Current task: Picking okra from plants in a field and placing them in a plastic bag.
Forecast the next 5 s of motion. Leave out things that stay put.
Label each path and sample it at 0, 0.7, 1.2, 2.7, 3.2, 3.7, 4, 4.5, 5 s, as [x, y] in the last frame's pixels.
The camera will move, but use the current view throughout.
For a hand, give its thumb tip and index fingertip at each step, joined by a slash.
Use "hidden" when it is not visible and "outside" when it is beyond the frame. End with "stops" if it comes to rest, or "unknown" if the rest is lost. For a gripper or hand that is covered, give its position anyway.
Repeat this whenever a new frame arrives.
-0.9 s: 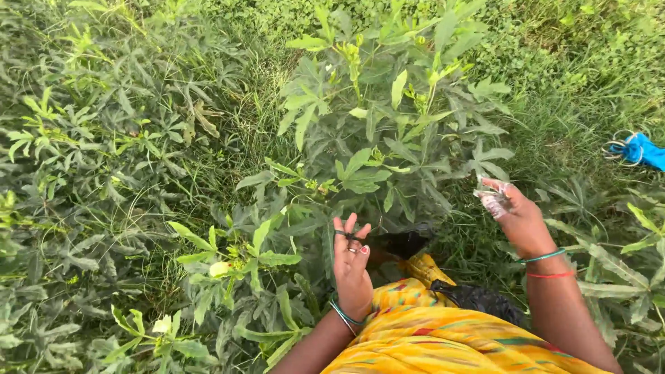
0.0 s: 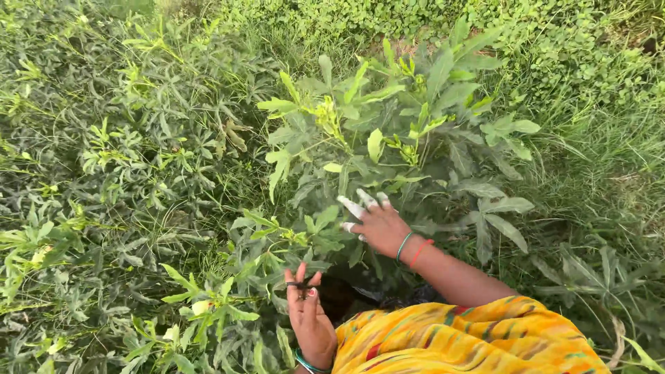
black plastic bag: [343, 294] [344, 279] [325, 254] [299, 290] outside outside outside outside outside
left hand: [313, 289]/[290, 269] [290, 281]/[270, 257] [236, 272]/[242, 243] [207, 352]/[227, 293] outside outside outside outside outside
right hand: [366, 236]/[350, 227] [446, 186]/[439, 169] [433, 203]/[429, 188] [463, 195]/[454, 184] [377, 234]/[364, 223] [313, 315]/[300, 307] [307, 346]/[294, 337] [311, 351]/[299, 340] [294, 352]/[280, 341]

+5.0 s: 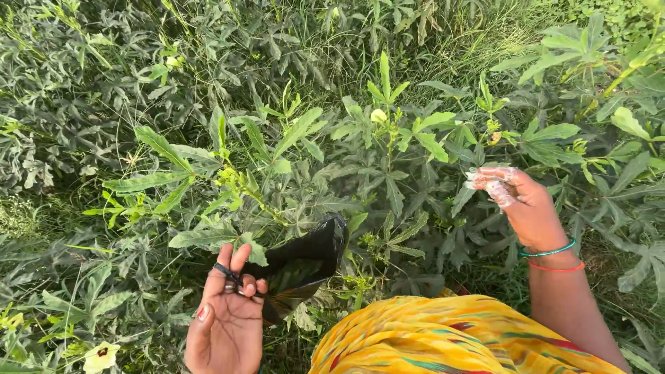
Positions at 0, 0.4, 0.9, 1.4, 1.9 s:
black plastic bag: [301, 270] [301, 273] [299, 265] [314, 257] [313, 248]
left hand: [203, 303]/[229, 248] [206, 299]/[233, 243] [218, 287]/[241, 238] [236, 295]/[249, 252] [207, 314]/[215, 259]
right hand: [491, 189]/[483, 172] [510, 183]/[500, 165] unknown

